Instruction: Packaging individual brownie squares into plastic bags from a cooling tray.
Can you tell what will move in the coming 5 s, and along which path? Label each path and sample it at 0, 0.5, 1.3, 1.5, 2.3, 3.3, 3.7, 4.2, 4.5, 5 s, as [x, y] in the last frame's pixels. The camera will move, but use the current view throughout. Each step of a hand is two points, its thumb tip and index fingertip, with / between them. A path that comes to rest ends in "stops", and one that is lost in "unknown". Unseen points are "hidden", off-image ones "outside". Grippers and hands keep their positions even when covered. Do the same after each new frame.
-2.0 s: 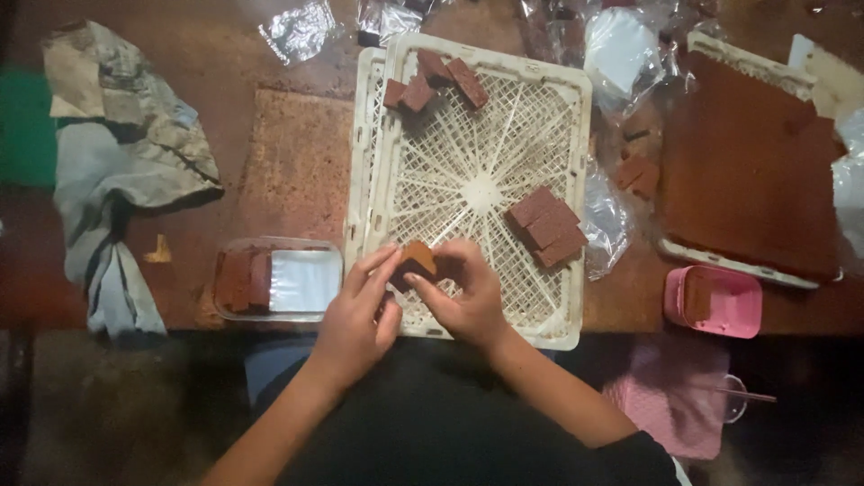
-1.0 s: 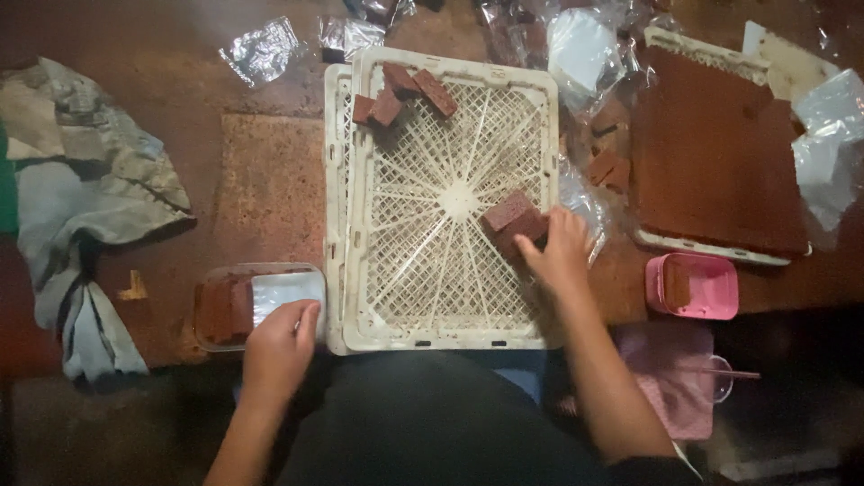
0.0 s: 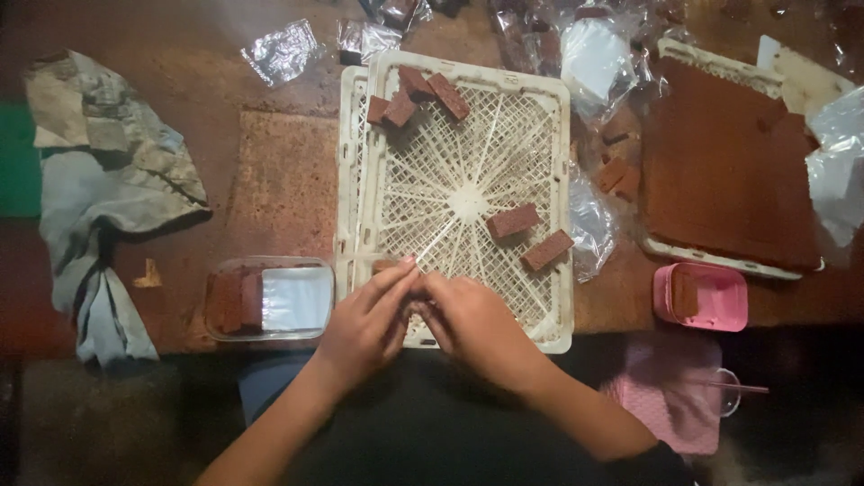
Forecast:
brownie square: [391, 273] [407, 271] [423, 307] [429, 300] [432, 333] hidden hidden hidden hidden hidden
brownie square: [547, 250] [547, 250] [547, 250] [547, 250] [547, 250] [547, 250] [596, 214] [468, 235] [413, 266] [435, 263]
clear plastic bag: [396, 274] [406, 268] [430, 279] [434, 283] [448, 357] hidden hidden hidden hidden hidden
clear plastic bag: hidden hidden hidden hidden hidden [294, 295] [295, 299] [351, 294] [387, 291] [412, 250]
left hand: [408, 310]/[419, 276] [442, 344]/[466, 311] [426, 306]/[414, 304] [449, 335]/[436, 287] [407, 301]/[409, 313] [325, 318]/[320, 319] [296, 305]/[298, 304] [341, 312]/[352, 280] [384, 309]/[406, 280] [412, 299]/[422, 254]
right hand: [417, 310]/[414, 301] [432, 270]/[435, 246] [445, 320]/[446, 281] [449, 295]/[449, 281] [430, 341]/[418, 308] [567, 223]/[589, 205] [585, 224]/[602, 212] [473, 248]/[481, 226] [421, 294]/[432, 272] [423, 277]/[428, 273]

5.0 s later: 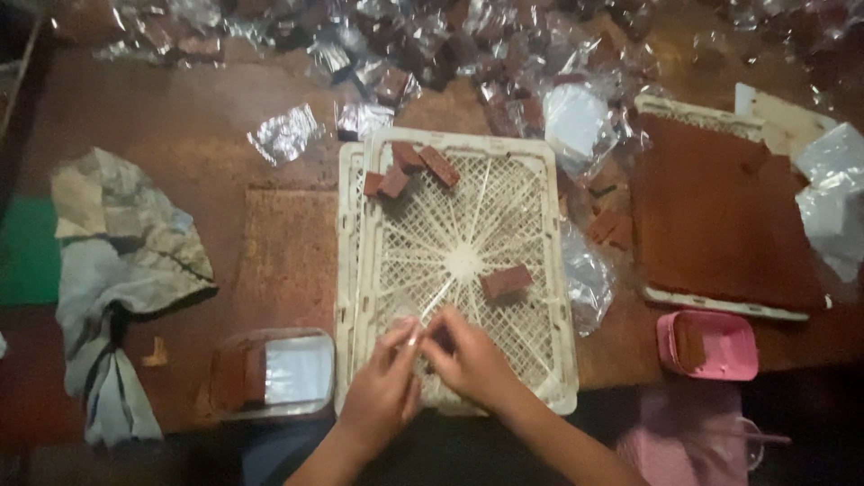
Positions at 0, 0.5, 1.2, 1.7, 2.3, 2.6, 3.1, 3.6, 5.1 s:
brownie square: [506, 282] [506, 282] [475, 298] [400, 344] hidden hidden hidden hidden hidden
brownie square: [406, 155] [406, 155] [406, 155] [406, 155] [406, 155] [411, 155] [463, 265] [403, 336] hidden
brownie square: [373, 184] [373, 184] [373, 184] [373, 184] [373, 184] [373, 184] [373, 184] [373, 184] [356, 352]
left hand: [411, 370]/[419, 326] [330, 394]/[331, 372] [352, 365]/[373, 334] [389, 352]/[394, 307] [313, 400]/[330, 381] [314, 385]/[321, 382] [319, 352]/[326, 336] [388, 371]/[389, 325] [345, 367]/[359, 327]
right hand: [421, 347]/[425, 343] [572, 247]/[605, 216] [479, 307]/[487, 276] [401, 354]/[386, 333] [459, 167]/[464, 146] [418, 179]/[399, 139] [473, 276]/[476, 258] [387, 352]/[392, 348] [372, 374]/[362, 362]

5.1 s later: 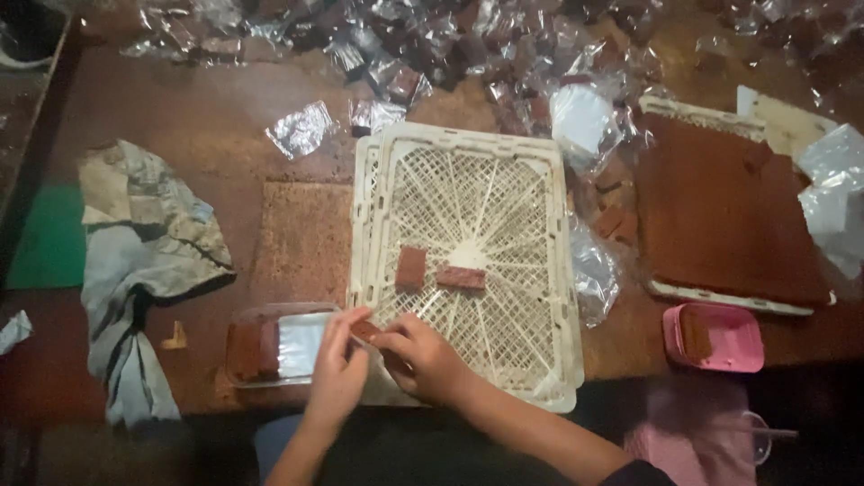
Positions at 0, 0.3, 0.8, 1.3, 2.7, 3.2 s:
brownie square: [460, 278] [460, 278] [460, 278] [397, 309] hidden hidden
brownie square: [370, 335] [385, 345] hidden hidden hidden hidden
brownie square: [410, 267] [410, 267] [410, 267] [410, 267] [402, 283] [470, 351]
clear plastic bag: hidden hidden hidden hidden [329, 354] [454, 342]
left hand: [358, 352]/[372, 313] [369, 349]/[378, 314] [342, 365]/[336, 366] [352, 360]/[368, 323] [331, 365]/[344, 340] [450, 373]/[456, 325]
right hand: [386, 357]/[377, 343] [384, 354]/[371, 332] [519, 246]/[521, 224] [398, 326]/[421, 298] [405, 291]/[410, 270] [456, 358]/[451, 337]

